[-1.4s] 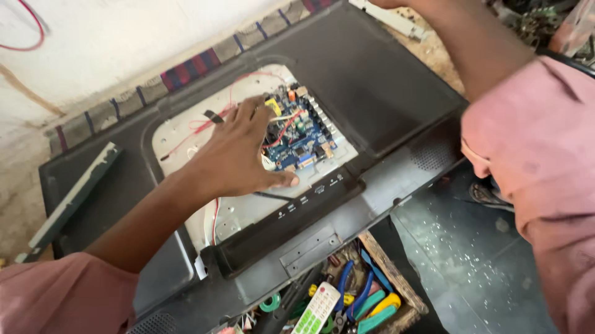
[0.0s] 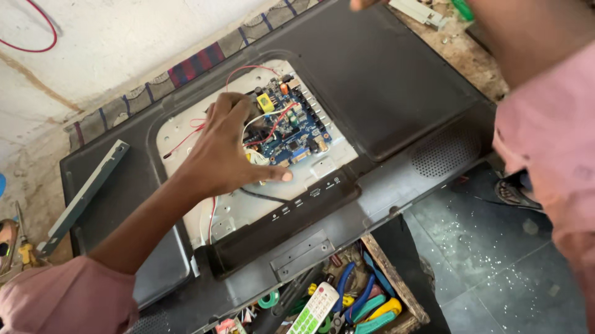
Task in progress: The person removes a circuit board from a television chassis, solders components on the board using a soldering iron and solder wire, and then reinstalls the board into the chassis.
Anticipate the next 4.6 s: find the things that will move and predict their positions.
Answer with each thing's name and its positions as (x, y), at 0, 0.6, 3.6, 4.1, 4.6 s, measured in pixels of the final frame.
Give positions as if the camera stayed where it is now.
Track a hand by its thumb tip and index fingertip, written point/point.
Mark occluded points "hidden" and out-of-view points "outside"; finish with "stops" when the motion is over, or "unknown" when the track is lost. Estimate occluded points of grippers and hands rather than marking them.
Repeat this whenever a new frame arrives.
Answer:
blue circuit board: (283, 126) (281, 121) (263, 108) (280, 121) (285, 125)
light metal bracket with port holes: (412, 9) (412, 9) hidden (378, 116) (383, 83)
left hand: (287, 180)/(254, 105) (280, 179)/(244, 104) (269, 165)/(229, 98) (292, 177)/(249, 111) (282, 143)/(246, 103)
right hand: (341, 43)/(337, 36) outside unknown

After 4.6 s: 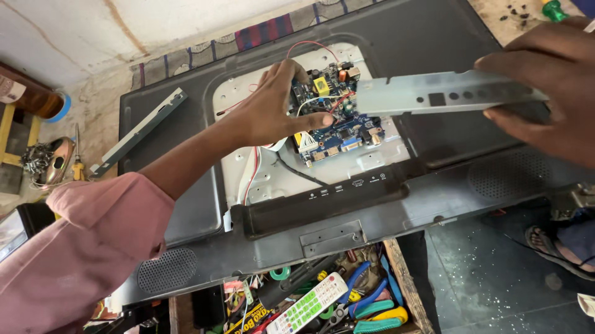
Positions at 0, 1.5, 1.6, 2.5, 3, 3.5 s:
light metal bracket with port holes: (450, 93) (372, 83) (374, 82) (377, 87) (383, 88) (385, 87)
left hand: (330, 129)/(301, 83) (320, 162)/(316, 70) (323, 162)/(317, 71) (335, 167)/(326, 76) (333, 165)/(329, 75) (337, 162)/(330, 72)
right hand: (489, 112)/(478, 67) (388, 114)/(385, 98) (390, 119)/(388, 100) (394, 125)/(382, 95) (435, 104)/(414, 90) (435, 134)/(399, 110)

